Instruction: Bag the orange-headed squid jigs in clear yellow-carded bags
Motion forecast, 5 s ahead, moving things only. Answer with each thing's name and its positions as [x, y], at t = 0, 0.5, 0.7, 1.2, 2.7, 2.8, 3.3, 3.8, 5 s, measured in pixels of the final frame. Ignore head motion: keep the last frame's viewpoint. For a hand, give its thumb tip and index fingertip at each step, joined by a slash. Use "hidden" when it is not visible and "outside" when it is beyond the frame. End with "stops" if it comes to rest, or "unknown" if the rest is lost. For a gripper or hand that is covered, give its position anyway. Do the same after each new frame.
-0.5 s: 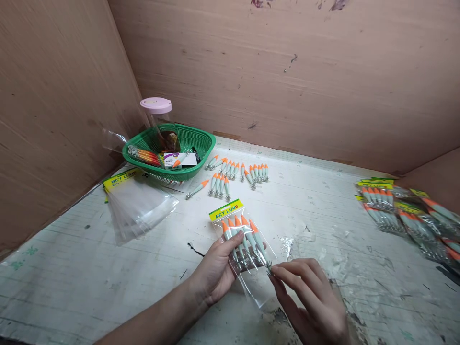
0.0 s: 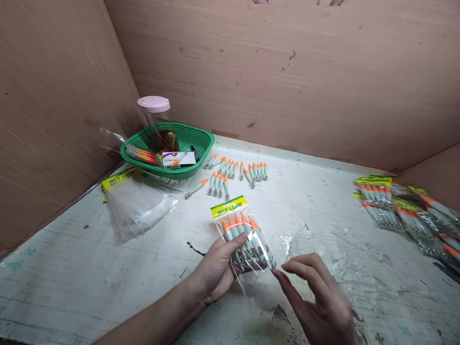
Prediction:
clear yellow-carded bag of squid jigs: [241, 237] [243, 238] [243, 237] [244, 239] [253, 244] [255, 248] [250, 248] [252, 252] [248, 265]
orange-headed squid jig: [261, 241] [263, 243] [262, 243] [261, 242] [268, 251] [269, 251] [265, 250] [267, 255] [263, 269]
left hand: [249, 233]/[253, 229] [256, 241]/[256, 236] [263, 248]/[259, 242] [266, 251]/[259, 245] [258, 296]/[267, 248] [256, 296]/[254, 245] [250, 288]/[231, 258] [232, 291]/[237, 264] [233, 283]/[235, 299]
right hand: [285, 274]/[282, 271] [283, 277]/[279, 274] [279, 283]/[275, 277] [277, 282]/[271, 274] [283, 280]/[274, 280] [288, 287]/[280, 279] [248, 300]/[247, 311] [398, 276]/[383, 273] [270, 283]/[273, 302]

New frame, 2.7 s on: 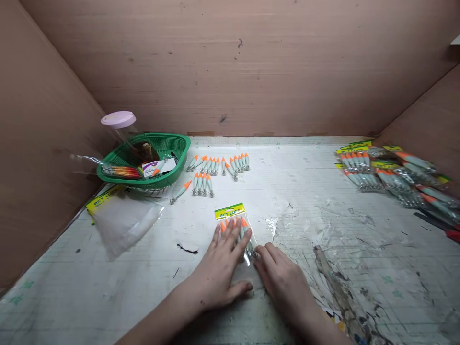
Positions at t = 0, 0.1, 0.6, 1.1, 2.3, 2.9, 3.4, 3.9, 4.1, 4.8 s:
clear yellow-carded bag of squid jigs: [236, 233] [236, 237] [236, 238] [236, 241] [237, 253] [239, 248] [406, 161] [390, 150] stops
orange-headed squid jig: [249, 237] [249, 236] [249, 236] [250, 241] [250, 254] [258, 248] hidden hidden hidden hidden
clear yellow-carded bag: [125, 218] [125, 218] [125, 218] [125, 218] [125, 218] [125, 218] [126, 219] [126, 220] [225, 223] [206, 210]
left hand: [245, 279]/[248, 234] [241, 279]/[236, 234] [236, 274]/[220, 251] [220, 280]/[223, 254] [222, 273]/[226, 286] [236, 262]/[233, 280] unknown
right hand: [264, 260]/[258, 261] [268, 265]/[262, 260] [239, 285]/[237, 294] [370, 233]/[360, 234] [256, 265]/[261, 281] [259, 260]/[263, 264] [434, 153]/[446, 153] [283, 241]/[280, 234] [238, 249]/[233, 240] [235, 188]/[231, 189]

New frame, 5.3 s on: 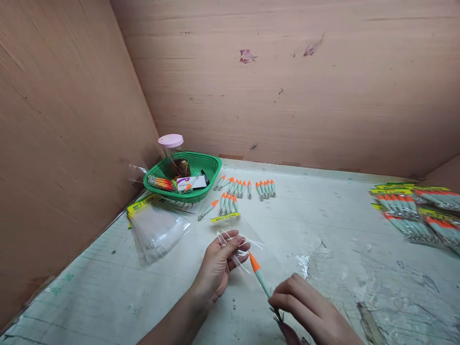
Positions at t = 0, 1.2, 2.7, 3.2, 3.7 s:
clear yellow-carded bag: [234, 245] [243, 247] [238, 257] stops
orange-headed squid jig: hidden [242, 248] [233, 248] stops
orange-headed squid jig: [259, 190] [259, 190] [281, 241] [282, 264] hidden
left hand: [239, 238]/[234, 233] [246, 247]/[252, 243] [236, 233]/[243, 235] [236, 235]/[240, 233] [237, 236]/[241, 231]

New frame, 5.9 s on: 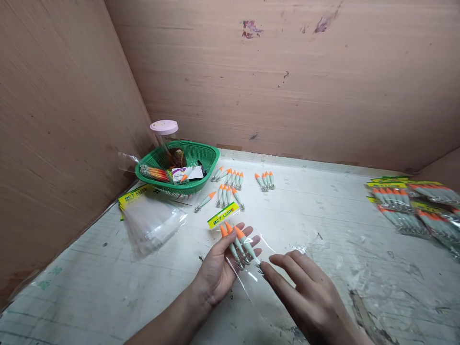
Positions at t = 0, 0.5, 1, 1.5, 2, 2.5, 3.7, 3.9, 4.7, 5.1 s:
orange-headed squid jig: [247, 246] [240, 237] [238, 236] [237, 236] [240, 239] [239, 238] [237, 236] [239, 239] [245, 244] [244, 244]
orange-headed squid jig: [259, 182] [259, 182] [255, 202] [255, 207] [272, 226] [279, 227] hidden hidden [258, 254] [258, 252]
orange-headed squid jig: [264, 180] [264, 180] [258, 197] [258, 201] [281, 226] [288, 227] stops
right hand: [279, 276]/[261, 266] [276, 197]/[272, 196] [268, 207]/[266, 214] [283, 211]/[262, 205] [284, 242]/[280, 242] [293, 246]/[279, 240] unknown

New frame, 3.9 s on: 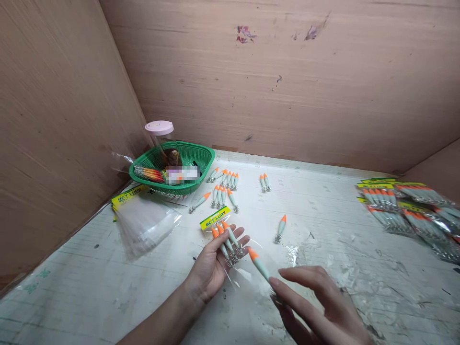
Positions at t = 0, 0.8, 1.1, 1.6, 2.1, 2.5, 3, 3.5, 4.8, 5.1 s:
clear yellow-carded bag: [230, 246] [235, 250] [235, 249] [237, 251] [237, 250] [233, 249] [233, 249] [235, 249] [240, 250] [241, 250]
orange-headed squid jig: [221, 244] [225, 249] [225, 250] [227, 253] [229, 254] [224, 251] [225, 252] [225, 252] [230, 255] [231, 256]
orange-headed squid jig: [227, 241] [232, 246] [231, 246] [234, 250] [236, 251] [231, 248] [231, 249] [232, 248] [237, 253] [238, 252]
orange-headed squid jig: [233, 239] [238, 243] [238, 244] [240, 246] [243, 248] [236, 244] [238, 245] [238, 245] [243, 249] [244, 250]
orange-headed squid jig: hidden [250, 253] [250, 251] [249, 248] [252, 244] [244, 240] [243, 242] [245, 242] [250, 246] [251, 247]
orange-headed squid jig: [280, 228] [280, 228] [280, 228] [280, 228] [280, 228] [280, 228] [276, 225] [271, 272] [262, 256] [261, 253]
left hand: [229, 231]/[232, 227] [236, 236]/[240, 230] [237, 236]/[238, 227] [237, 237]/[241, 231] [244, 244]/[249, 237] [236, 236]/[243, 232] [239, 240]/[239, 230] [240, 240]/[242, 230] [247, 245]/[256, 236] [248, 246]/[258, 239]

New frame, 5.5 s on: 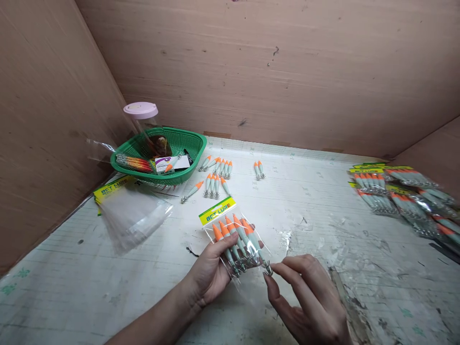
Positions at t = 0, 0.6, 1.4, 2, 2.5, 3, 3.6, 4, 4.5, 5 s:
clear yellow-carded bag: [232, 240] [235, 239] [233, 243] [243, 245] [246, 241] [246, 238] [248, 239] [246, 240] stops
orange-headed squid jig: [223, 244] [224, 246] [223, 255] [234, 248] hidden hidden [238, 243] [236, 246] hidden hidden
orange-headed squid jig: [230, 241] [232, 242] [230, 251] [240, 246] hidden hidden [244, 241] [242, 244] hidden hidden
orange-headed squid jig: [236, 237] [238, 239] [236, 246] [245, 245] hidden hidden [250, 242] [248, 244] hidden hidden
orange-headed squid jig: [243, 234] [245, 236] [242, 242] [251, 244] hidden hidden [255, 244] [255, 244] hidden hidden
orange-headed squid jig: [254, 241] [257, 240] [253, 245] [260, 249] [267, 252] [266, 249] [269, 247] [268, 247] [265, 251] [263, 252]
left hand: [239, 233]/[246, 224] [242, 236]/[251, 227] [250, 246]/[246, 238] [243, 243]/[212, 208] [255, 266]/[263, 240] [253, 263]/[260, 236] [263, 266]/[269, 275] [262, 269]/[269, 277] [253, 265]/[261, 236] [250, 266]/[261, 238]
right hand: [277, 278]/[273, 274] [284, 276]/[278, 267] [274, 276]/[271, 269] [271, 277]/[269, 283] [274, 273]/[272, 275] [275, 273]/[270, 275] [275, 271]/[270, 273] [278, 270]/[268, 275] [275, 273]/[267, 282] [273, 273]/[264, 280]

